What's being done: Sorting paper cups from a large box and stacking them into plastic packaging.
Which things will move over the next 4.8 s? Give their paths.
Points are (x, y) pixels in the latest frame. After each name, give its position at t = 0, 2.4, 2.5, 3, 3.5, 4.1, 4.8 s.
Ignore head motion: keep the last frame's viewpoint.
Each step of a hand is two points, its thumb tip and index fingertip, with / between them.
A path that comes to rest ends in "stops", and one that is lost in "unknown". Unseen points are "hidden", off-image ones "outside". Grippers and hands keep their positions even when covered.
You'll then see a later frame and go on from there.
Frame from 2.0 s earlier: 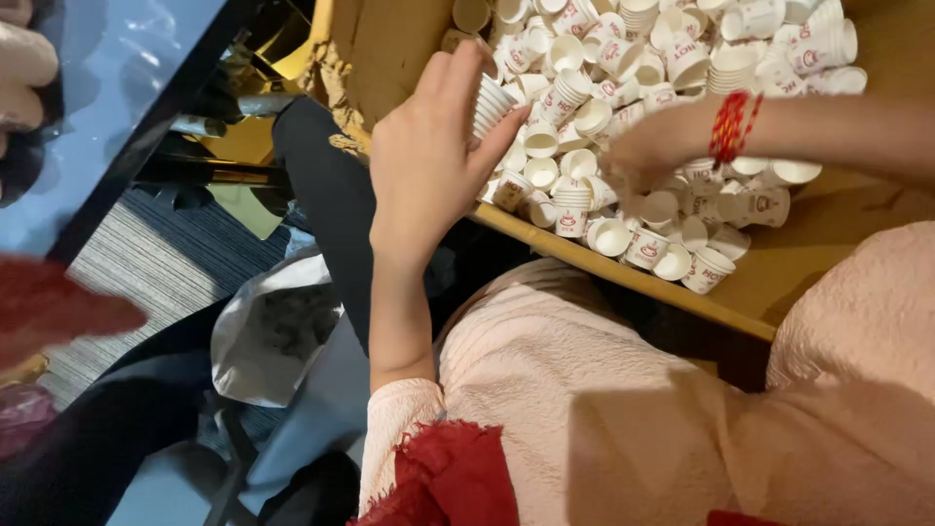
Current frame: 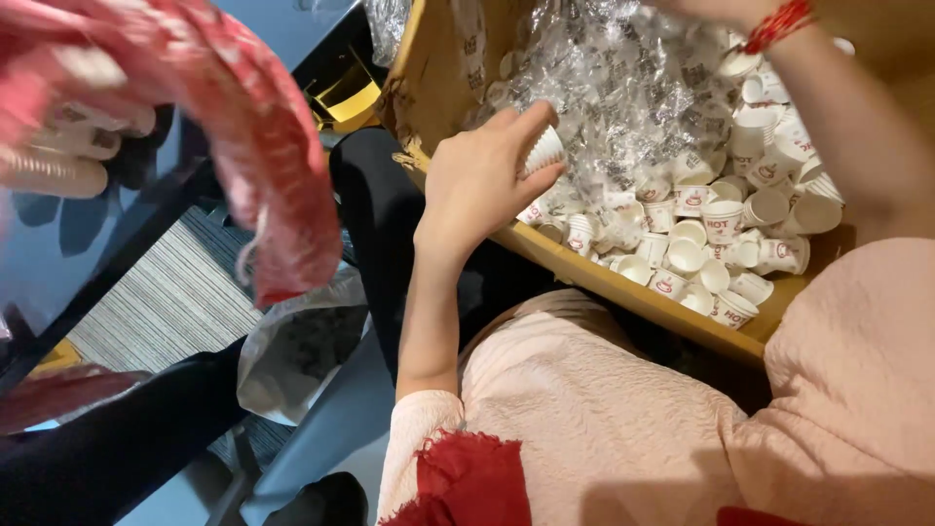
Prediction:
tall stack of white paper cups: (542, 149) (530, 146) (532, 145) (528, 143) (526, 141) (517, 147) (508, 153)
bunch of clear plastic sleeves: hidden hidden (617, 89) (650, 149) (628, 108) stops
left hand: (561, 164)/(546, 121) (553, 164)/(532, 116) (555, 162)/(534, 115) (551, 161)/(529, 117) (554, 151)/(529, 110) (544, 158)/(517, 111) (544, 174)/(498, 72)

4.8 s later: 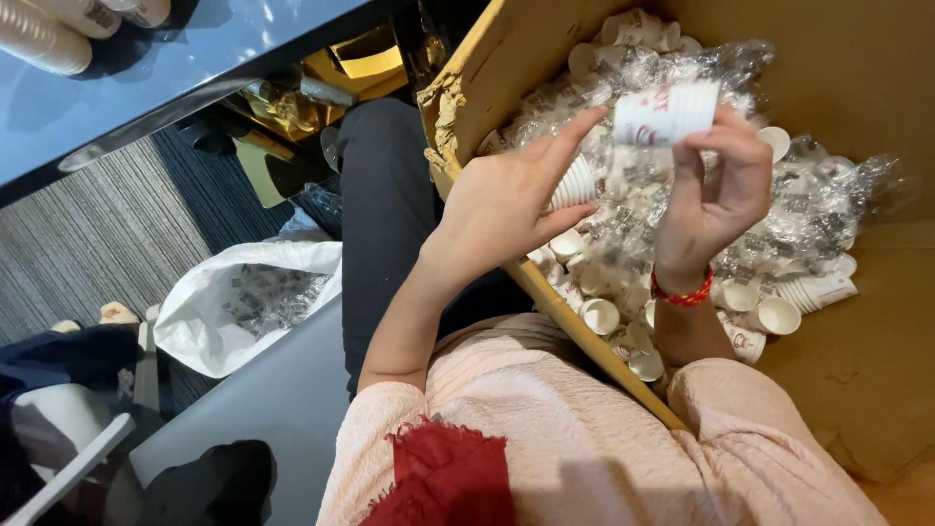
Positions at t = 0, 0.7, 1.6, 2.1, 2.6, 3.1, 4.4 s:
tall stack of white paper cups: (573, 181) (579, 179) (582, 179) (583, 188) (591, 185) (580, 177) (615, 174)
short stack of white paper cups: (665, 114) (606, 170) hidden hidden hidden hidden hidden
short stack of white paper cups: hidden hidden hidden (659, 102) (627, 178) hidden hidden
left hand: (596, 211)/(594, 105) (588, 212)/(605, 126) (588, 213)/(598, 131) (589, 223)/(600, 145) (590, 225)/(596, 130) (583, 215)/(609, 126) (584, 224)/(581, 145)
right hand: (658, 140)/(663, 137) (637, 156)/(648, 110) (592, 113)/(593, 103) (643, 111)/(662, 79) (626, 208)/(622, 137) (610, 131)/(616, 104) (659, 205)/(705, 157)

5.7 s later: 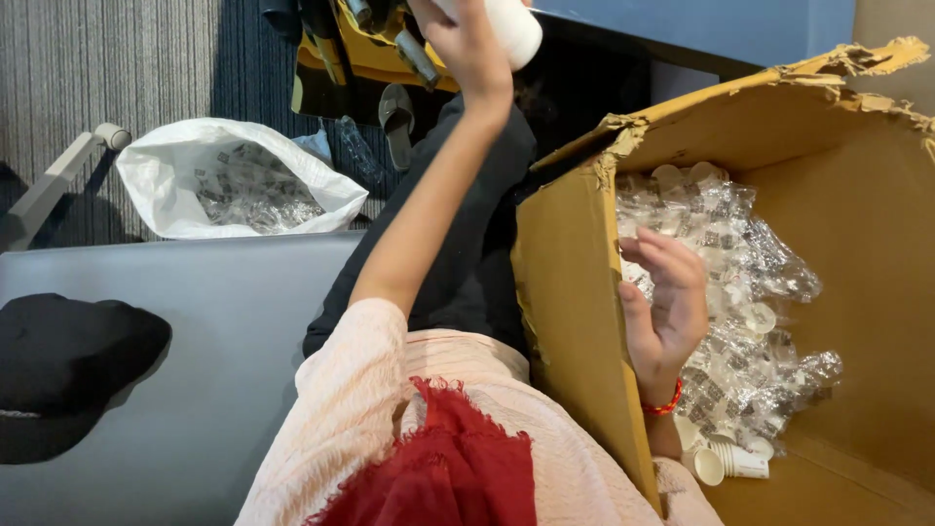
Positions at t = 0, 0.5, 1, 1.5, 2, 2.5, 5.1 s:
tall stack of white paper cups: (504, 26) outside outside outside outside outside outside
short stack of white paper cups: hidden hidden hidden (683, 227) outside outside hidden
right hand: (620, 280)/(653, 244) (616, 280)/(618, 255) (642, 276)/(636, 249) (718, 251)/(730, 215) (575, 284)/(564, 232) (563, 315)/(548, 280) unknown

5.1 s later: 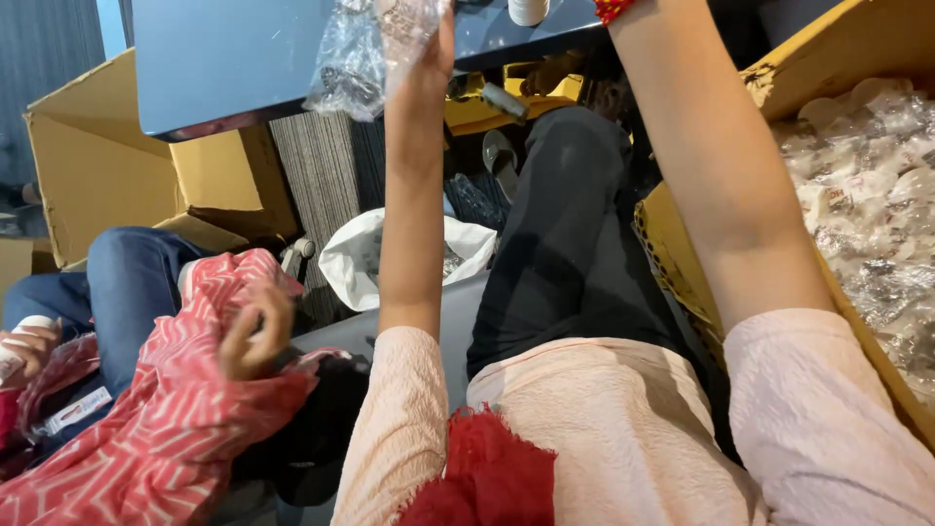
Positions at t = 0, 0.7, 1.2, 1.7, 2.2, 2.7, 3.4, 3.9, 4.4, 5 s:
tall stack of white paper cups: (527, 9) (527, 9) (483, 20) (550, 237) (538, 239) (525, 226) (577, 261) (457, 159) (396, 21) (396, 21)
clear plastic sleeve: hidden outside (483, 18) (548, 247) (536, 233) (515, 217) (577, 261) (457, 159) (396, 21) (396, 21)

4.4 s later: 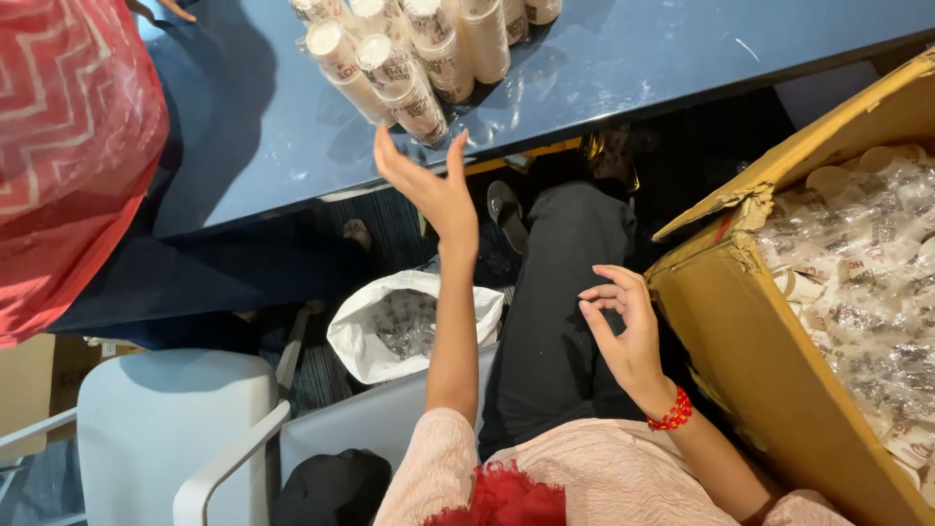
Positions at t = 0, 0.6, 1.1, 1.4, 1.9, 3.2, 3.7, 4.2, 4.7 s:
stack of white paper cups: hidden hidden hidden hidden hidden hidden hidden (865, 304) (811, 281)
left hand: (462, 140)/(405, 132) (630, 312)/(635, 285) (639, 326)/(646, 298) (633, 322)/(640, 297) (629, 313)/(635, 287) (719, 324)/(729, 314) (791, 313)/(849, 286) (805, 334)/(909, 263) (787, 306)/(831, 248)
right hand: (585, 307)/(598, 273) (779, 402)/(783, 389) (870, 465)/(877, 409) (857, 361)/(860, 319) (758, 339)/(757, 318) (745, 345)/(744, 328) (712, 337)/(698, 334) (853, 318)/(873, 275) (742, 297)/(738, 282)

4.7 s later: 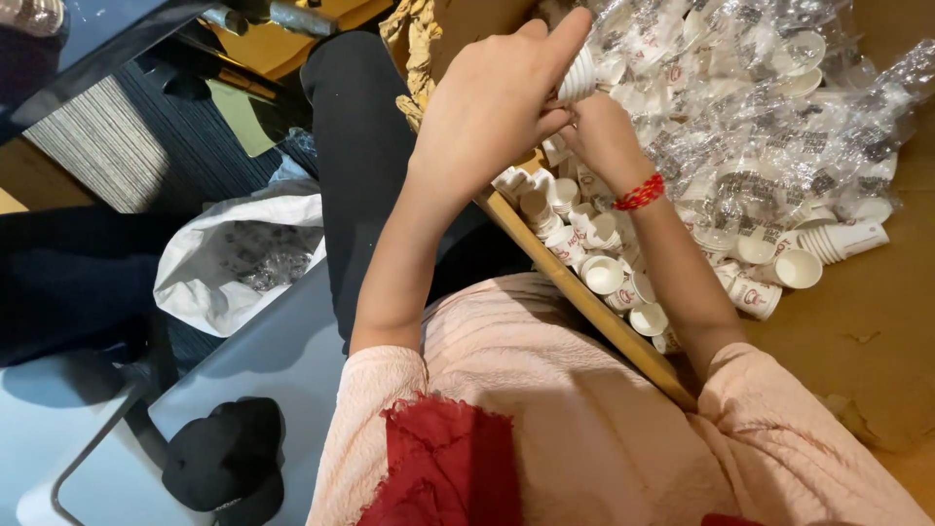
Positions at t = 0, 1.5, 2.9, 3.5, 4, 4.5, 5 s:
stack of white paper cups: (577, 73) (578, 65) (584, 82) (591, 42) (590, 86) stops
short stack of white paper cups: hidden hidden hidden hidden (661, 55) (612, 81) hidden
left hand: (568, 113)/(579, 22) (542, 85)/outside (559, 96)/(608, 6) (606, 79)/outside (565, 115)/outside (573, 135)/(624, 33) (582, 133)/(575, 62)
right hand: (558, 120)/(552, 105) (500, 126)/(503, 95) (549, 79)/(555, 74) (554, 148)/(560, 132) (667, 67)/(661, 50) (640, 70)/(600, 79) (518, 165)/(521, 151)

